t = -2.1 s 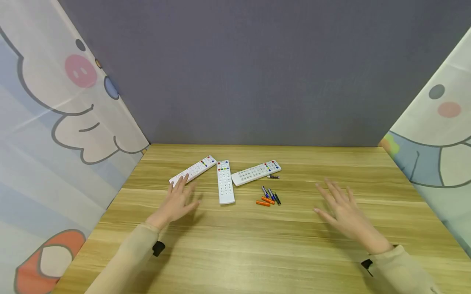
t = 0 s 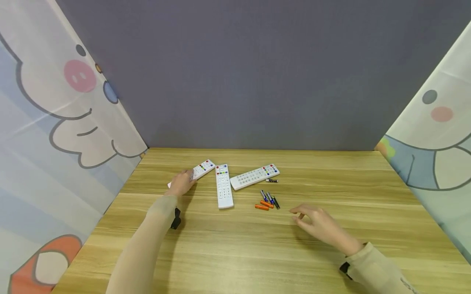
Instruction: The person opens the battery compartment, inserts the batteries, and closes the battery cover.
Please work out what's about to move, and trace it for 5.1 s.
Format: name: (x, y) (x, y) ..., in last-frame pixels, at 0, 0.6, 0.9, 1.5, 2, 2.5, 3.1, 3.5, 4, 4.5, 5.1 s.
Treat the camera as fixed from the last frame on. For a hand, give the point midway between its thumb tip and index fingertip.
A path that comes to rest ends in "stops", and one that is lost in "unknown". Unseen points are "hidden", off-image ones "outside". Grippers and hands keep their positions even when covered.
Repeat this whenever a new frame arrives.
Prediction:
white remote control: (194, 174) (196, 178) (194, 179) (196, 177) (205, 174) (215, 172) (226, 174) (232, 177) (236, 182) (238, 184) (239, 189)
left hand: (191, 177) (192, 181) (191, 180) (193, 178) (203, 174) (212, 173) (221, 175) (227, 178) (232, 184) (233, 187) (227, 181)
right hand: (294, 220) (293, 223) (292, 223) (290, 225) (279, 222) (268, 220) (262, 216) (257, 212) (254, 211) (250, 211) (254, 215)

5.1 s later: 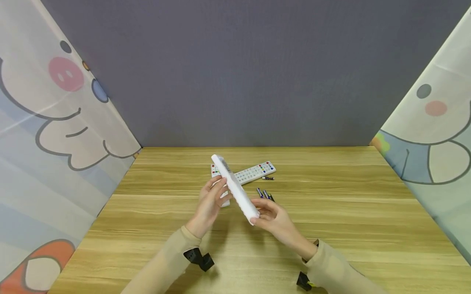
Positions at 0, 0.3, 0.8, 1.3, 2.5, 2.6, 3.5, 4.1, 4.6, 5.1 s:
white remote control: (235, 189) (237, 191) (238, 192) (238, 195) (237, 198) (237, 198) (238, 199) stops
white battery cover: hidden (251, 206) (253, 207) (254, 209) (253, 214) (253, 214) (252, 215) (252, 219) (256, 217) (257, 216)
right hand: (250, 215) (254, 217) (255, 219) (258, 223) (251, 222) (249, 222) (246, 222) (244, 224) (249, 220) (251, 219)

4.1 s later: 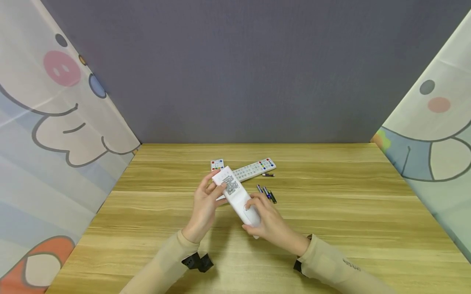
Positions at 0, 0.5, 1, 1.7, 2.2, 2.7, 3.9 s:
white remote control: (238, 198) (238, 198) (238, 200) (236, 202) (228, 202) (219, 204) (217, 206)
white battery cover: (252, 216) (257, 215) (257, 214) (263, 206) (277, 199) (295, 198) (306, 198)
left hand: (220, 180) (217, 180) (216, 180) (213, 181) (204, 184) (195, 186) (194, 188)
right hand: (244, 222) (249, 218) (251, 217) (259, 209) (274, 199) (292, 194) (301, 196)

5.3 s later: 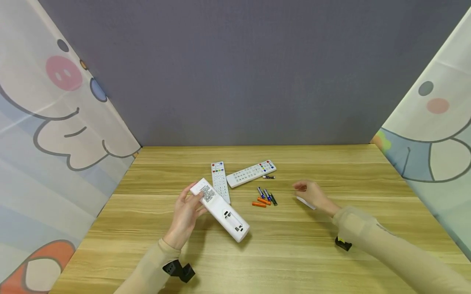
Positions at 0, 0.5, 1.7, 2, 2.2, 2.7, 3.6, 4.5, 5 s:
dark green and gold battery: (274, 199) (274, 199) (274, 199) (274, 199) (274, 198) (274, 197) (271, 197) (261, 209) (255, 216)
right hand: (296, 192) (283, 193) (272, 199) (272, 199) (272, 200) (274, 199) (271, 197) (263, 209) (259, 221)

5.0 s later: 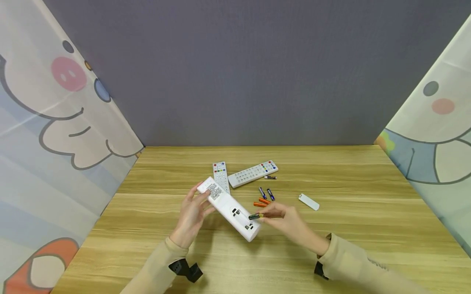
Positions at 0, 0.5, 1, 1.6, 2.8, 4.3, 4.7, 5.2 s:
dark green and gold battery: (256, 216) (253, 221) (249, 217) (248, 217) (248, 218) (245, 219) stops
right hand: (260, 221) (256, 230) (254, 228) (250, 226) (255, 227) (259, 210) (265, 197) (271, 182)

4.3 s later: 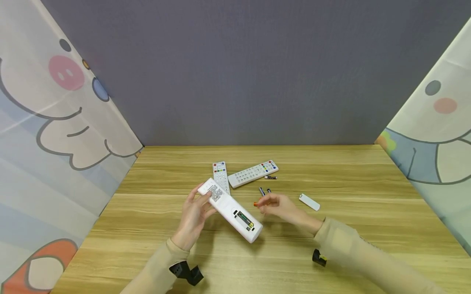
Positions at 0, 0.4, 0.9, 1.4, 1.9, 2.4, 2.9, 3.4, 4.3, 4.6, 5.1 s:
black and silver battery: (270, 177) (270, 177) (270, 177) (269, 178) (269, 178) (268, 179) (269, 179) (270, 178) (270, 181) (269, 183) (264, 188)
right hand: (259, 211) (266, 197) (272, 183) (273, 179) (273, 178) (272, 181) (270, 183) (273, 182) (269, 184) (268, 187) (263, 191)

